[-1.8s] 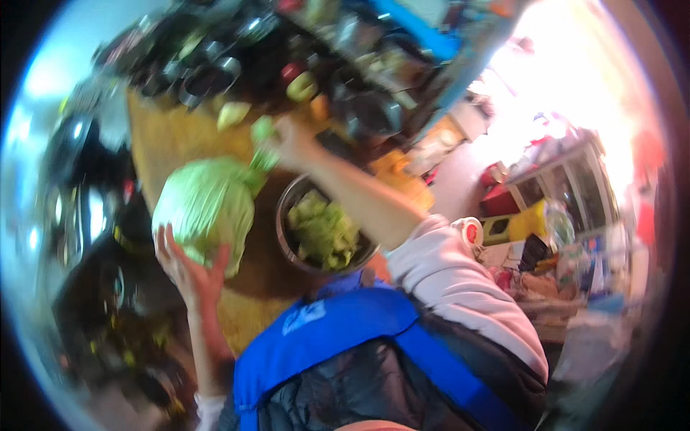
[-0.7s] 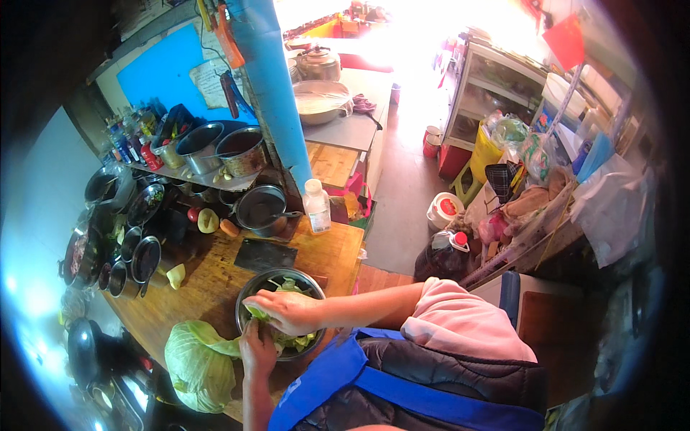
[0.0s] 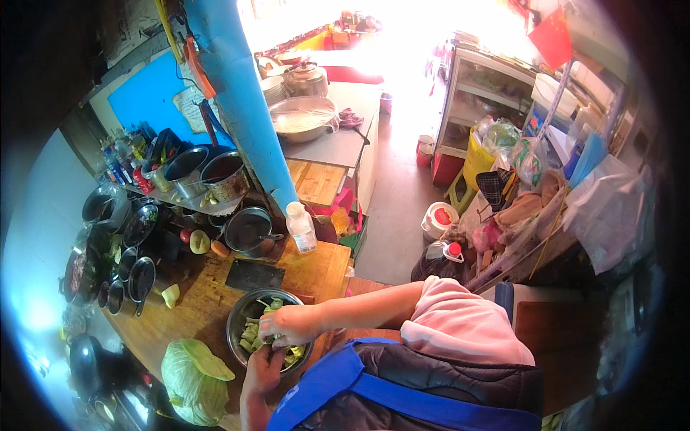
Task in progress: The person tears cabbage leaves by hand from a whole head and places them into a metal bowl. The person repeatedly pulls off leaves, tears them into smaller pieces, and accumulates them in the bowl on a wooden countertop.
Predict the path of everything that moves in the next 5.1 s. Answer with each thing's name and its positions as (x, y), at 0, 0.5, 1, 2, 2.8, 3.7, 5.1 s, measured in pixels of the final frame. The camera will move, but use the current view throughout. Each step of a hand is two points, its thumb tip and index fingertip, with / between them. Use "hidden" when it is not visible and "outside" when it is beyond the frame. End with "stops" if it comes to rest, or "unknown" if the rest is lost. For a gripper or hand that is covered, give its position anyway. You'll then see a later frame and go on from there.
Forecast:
green cabbage head: (195, 381) (195, 381) (195, 381) (195, 381) (187, 383) (160, 389) (171, 361)
green cabbage leaf: (266, 338) (260, 319) (259, 331) (245, 328) hidden hidden hidden
green cabbage leaf: hidden hidden hidden (192, 352) (212, 356) (179, 347) (233, 399)
left hand: (281, 350)/(283, 350) (261, 341)/(248, 315) (265, 337)/(268, 340) (237, 375)/(226, 370) (221, 408)/(183, 392) (169, 411)/(146, 401) (197, 379)/(164, 373)
right hand: (276, 347)/(263, 340) (258, 326)/(253, 313) (265, 333)/(258, 327) (241, 329)/(236, 322) (211, 343)/(213, 340) (167, 348)/(144, 341) (228, 398)/(230, 392)

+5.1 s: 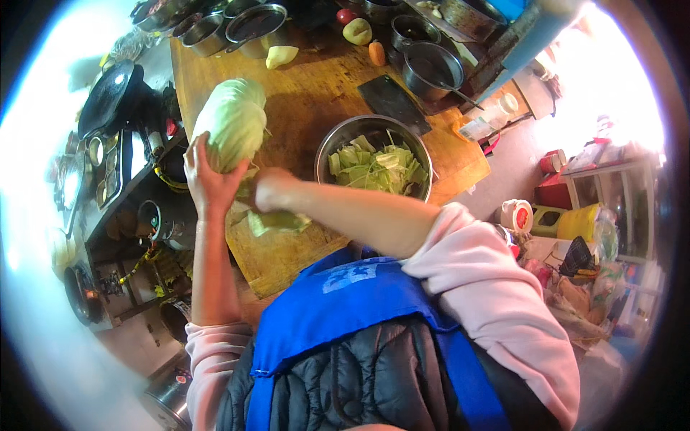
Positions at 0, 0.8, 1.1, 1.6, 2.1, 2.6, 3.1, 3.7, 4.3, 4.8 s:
green cabbage head: (231, 124) (242, 146) stops
green cabbage leaf: (267, 210) (391, 171) (392, 165) (439, 157) (370, 172) (532, 88) (376, 175) (384, 152) (387, 148) (376, 154)
pale cabbage rib scrap: hidden hidden hidden (279, 195) (335, 208) (277, 224) (292, 238) stops
left hand: (244, 162)/(207, 134) (358, 178)/(352, 158) (360, 178)/(362, 165) (267, 212)/(260, 200) (333, 202)/(329, 204) (270, 225)/(264, 220) (339, 200)/(336, 156) (370, 177)/(375, 163) (375, 163)/(370, 164) (360, 173)/(365, 134)
right hand: (260, 204)/(265, 197) (384, 166)/(383, 134) (374, 177)/(376, 144) (419, 141)/(407, 130) (348, 179)/(351, 158) (498, 83)/(493, 70) (347, 162)/(342, 141) (368, 166)/(375, 124) (374, 130)/(366, 142) (367, 163)/(363, 138)

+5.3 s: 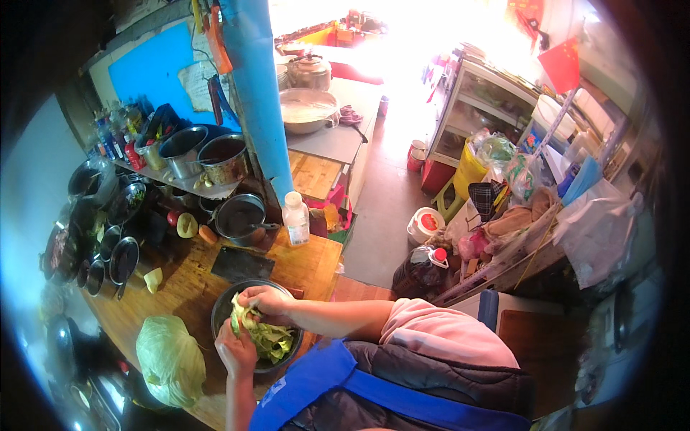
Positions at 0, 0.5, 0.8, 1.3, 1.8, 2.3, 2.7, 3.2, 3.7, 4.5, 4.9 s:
green cabbage head: (170, 360) (170, 360) (170, 360) (170, 360) (170, 360) (166, 361) (176, 364) (172, 358) (171, 360) (162, 355) (151, 352)
green cabbage leaf: (245, 317) (243, 312) (246, 321) (266, 314) (258, 316) hidden hidden hidden hidden hidden hidden
large green cabbage leaf: hidden hidden hidden hidden hidden hidden (156, 333) (193, 298) (149, 305) (165, 314) (144, 303)
left hand: (241, 322)/(240, 324) (258, 333)/(236, 308) (263, 335)/(240, 313) (262, 329)/(251, 316) (275, 338)/(238, 323) (191, 393)/(159, 391) (212, 387)/(163, 387) (192, 394)/(155, 388) (185, 396)/(153, 391) (183, 378)/(158, 363) (156, 377)/(131, 365)
right hand: (237, 301)/(239, 304) (234, 312)/(237, 309) (248, 322)/(234, 312) (259, 290)/(257, 296) (272, 301)/(244, 289) (185, 377)/(170, 363) (175, 333)/(173, 328) (218, 302)/(218, 300) (164, 317)/(161, 308) (172, 349)/(161, 345) (162, 334)/(142, 329)

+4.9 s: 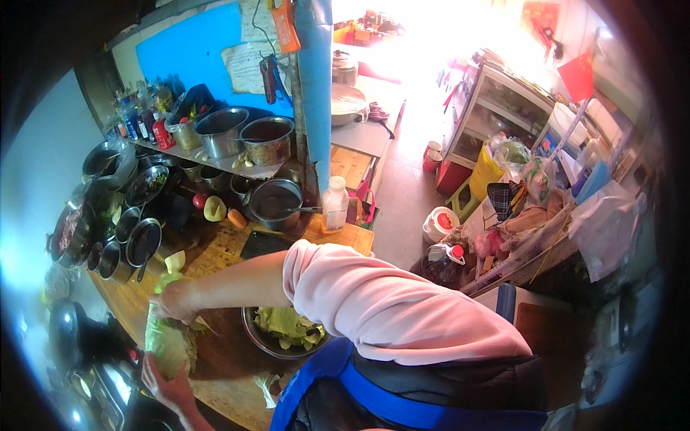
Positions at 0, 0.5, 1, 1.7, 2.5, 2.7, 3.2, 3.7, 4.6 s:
green cabbage head: (169, 339) (169, 351) (171, 346) (162, 350) (159, 354) (161, 346) (171, 345) (180, 343) (159, 306)
large green cabbage leaf: (166, 287) (161, 282) (156, 279) (151, 299) (172, 313) (174, 301) (175, 282) (186, 290) (181, 270)
left hand: (175, 366)/(147, 353) (163, 368)/(133, 351) (158, 357)/(127, 340) (152, 356)/(125, 341) (149, 373)/(125, 356) (152, 371)/(125, 351) (171, 361)/(141, 338) (195, 355)/(162, 341) (153, 339)/(129, 325)
right hand: (184, 320)/(161, 314) (172, 327)/(149, 318) (170, 326)/(147, 316) (159, 310)/(147, 312) (155, 320)/(135, 316) (161, 308)/(137, 306) (177, 321)/(174, 317) (188, 338)/(173, 338) (184, 300)/(184, 296)

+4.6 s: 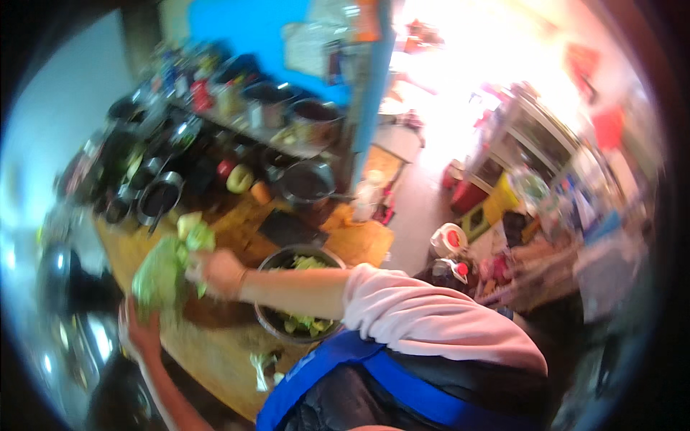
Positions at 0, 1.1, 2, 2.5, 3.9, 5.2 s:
green cabbage head: (164, 277) (170, 291) (181, 291) (175, 280) (147, 317) (211, 327)
large green cabbage leaf: (197, 246) (225, 315) (221, 325) (208, 318) (168, 362) (326, 294)
left hand: (153, 311)/(130, 293) (170, 324)/(150, 300) (196, 329)/(173, 289) (181, 320)/(157, 287) (134, 339)/(126, 327) (228, 369)/(214, 344)
right hand: (195, 277)/(196, 273) (213, 301)/(194, 293) (227, 321)/(230, 317) (217, 317)/(191, 305) (166, 346)/(155, 341) (323, 291)/(313, 278)

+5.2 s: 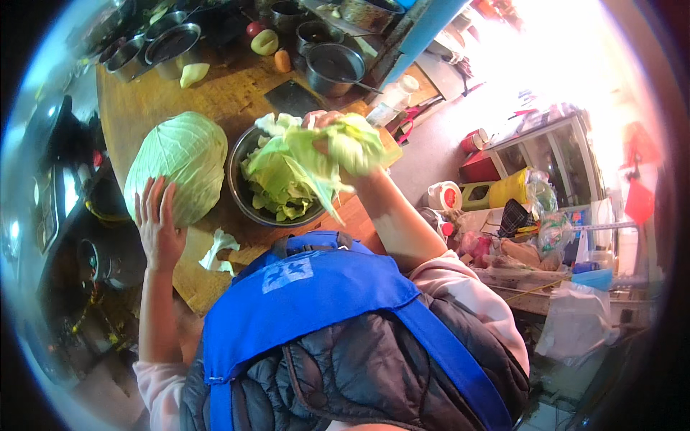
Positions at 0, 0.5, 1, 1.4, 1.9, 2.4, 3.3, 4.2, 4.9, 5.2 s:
large green cabbage leaf: (321, 151) (297, 163) (287, 155) (284, 149) (280, 147) (311, 132) (268, 154) (281, 153) (277, 157) (283, 155)
left hand: (180, 222)/(173, 184) (238, 231)/(182, 146) (311, 196)/(278, 131) (291, 179)/(273, 146) (304, 174)/(288, 142) (283, 162)/(277, 156) (288, 179)/(282, 146) (290, 169)/(280, 161) (287, 182)/(265, 138) (289, 188)/(276, 170)
right hand: (320, 144)/(314, 128) (303, 169)/(301, 157) (289, 177)/(275, 153) (290, 171)/(289, 119) (274, 142)/(271, 121) (316, 107)/(306, 115) (266, 154)/(261, 132) (289, 136)/(283, 147) (274, 161)/(284, 142) (273, 158)/(282, 149)

